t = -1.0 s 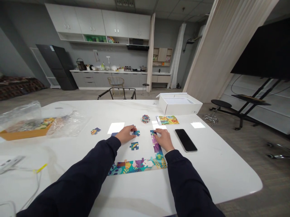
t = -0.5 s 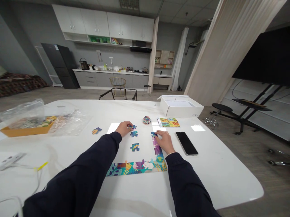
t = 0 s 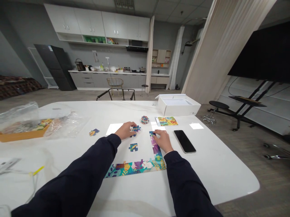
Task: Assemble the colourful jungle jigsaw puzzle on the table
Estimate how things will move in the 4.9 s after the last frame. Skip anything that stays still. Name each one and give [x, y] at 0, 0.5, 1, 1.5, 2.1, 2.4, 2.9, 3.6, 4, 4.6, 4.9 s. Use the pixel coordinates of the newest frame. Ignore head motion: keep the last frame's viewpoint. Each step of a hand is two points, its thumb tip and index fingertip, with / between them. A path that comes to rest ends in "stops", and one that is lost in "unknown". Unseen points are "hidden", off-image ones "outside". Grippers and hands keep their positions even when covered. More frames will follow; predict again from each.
teal and blue edge puzzle piece: [134, 135] [134, 135] [134, 135] [134, 135] [131, 135] [130, 135] [128, 135] [134, 134] stops
blue patterned edge puzzle piece: [137, 128] [148, 133] [146, 134] stops
teal puzzle piece with yellow streak: [133, 147] [133, 147] [133, 147] [133, 147] [138, 134] stops
left hand: [135, 133]/[138, 128] [144, 136]/[149, 136] [133, 137]/[134, 130] [131, 142]/[132, 137] [138, 137]/[140, 134] [139, 136]/[141, 136] [131, 139]/[132, 129] [134, 137]/[136, 134] [135, 137]/[137, 136] [95, 135]/[90, 129] [96, 134]/[93, 128]
right hand: [154, 135]/[153, 133] [154, 135]/[153, 133] [154, 135]/[153, 131] [155, 134]/[154, 131] [155, 134]/[153, 131] [153, 135]/[152, 133] [153, 135]/[152, 133] [153, 135]/[152, 133] [153, 135]/[152, 133] [156, 133]/[157, 128] [156, 133]/[158, 129]

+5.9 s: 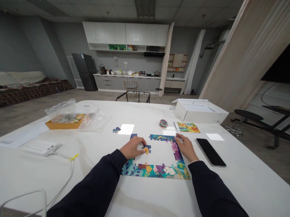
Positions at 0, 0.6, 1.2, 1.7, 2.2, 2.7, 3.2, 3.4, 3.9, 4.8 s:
blue puzzle piece with orange figure: [147, 149] [147, 147] [147, 147] [146, 146] [147, 146] [147, 147] [147, 148] [147, 148] [148, 148] [145, 138]
left hand: [144, 152]/[146, 146] [144, 148]/[146, 143] [144, 149]/[146, 143] [144, 148]/[146, 143] [144, 148]/[146, 143] [144, 150]/[146, 143] [144, 151]/[145, 143] [144, 151]/[145, 143] [146, 152]/[146, 145] [143, 138]/[148, 137]

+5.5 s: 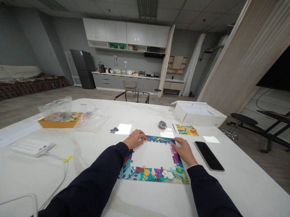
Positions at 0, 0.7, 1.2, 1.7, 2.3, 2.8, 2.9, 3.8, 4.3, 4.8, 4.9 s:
dark blue corner puzzle piece: [114, 130] [114, 130] [113, 130] [127, 132] [136, 138] [137, 137] [137, 137] [135, 131] [134, 131] [136, 138] [136, 138]
left hand: [144, 140]/[147, 140] [127, 133]/[130, 128] [114, 132]/[112, 128] [126, 135]/[127, 130] [136, 141]/[139, 137] [137, 140]/[140, 134] [137, 140]/[140, 134] [136, 135]/[133, 130] [136, 135]/[132, 131] [141, 142]/[137, 138] [140, 142]/[138, 135]

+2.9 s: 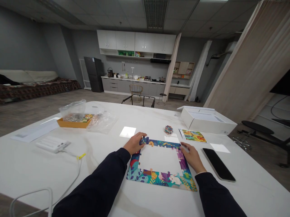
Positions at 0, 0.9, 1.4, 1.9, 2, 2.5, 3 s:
dark blue corner puzzle piece: [145, 140] [143, 133] [142, 134] [144, 141] stops
left hand: [144, 143]/[147, 137] [144, 138]/[141, 133] [143, 137]/[140, 133] [148, 146]/[144, 141] [147, 146]/[145, 138] [147, 144]/[146, 141] [145, 146]/[147, 143]

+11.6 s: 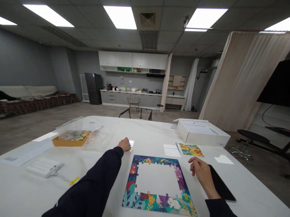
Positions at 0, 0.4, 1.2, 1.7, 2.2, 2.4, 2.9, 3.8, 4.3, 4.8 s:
small stack of puzzle pieces: [129, 145] [123, 154] [119, 154] [122, 157] stops
dark purple inner puzzle piece: hidden hidden hidden [121, 151] [120, 151] [120, 151] [133, 152] [141, 164] stops
left hand: [127, 150]/[128, 143] [122, 161]/[125, 154] [125, 156]/[121, 146] [123, 151]/[120, 149] [122, 155]/[120, 150] [122, 155]/[121, 150] [132, 156]/[133, 148] [143, 169]/[143, 160] [143, 168]/[143, 168] [137, 163]/[138, 158]
right hand: [192, 158]/[189, 161] [192, 162]/[188, 162] [189, 162]/[186, 162] [189, 163]/[185, 162] [188, 163]/[184, 162] [188, 163]/[185, 163] stops

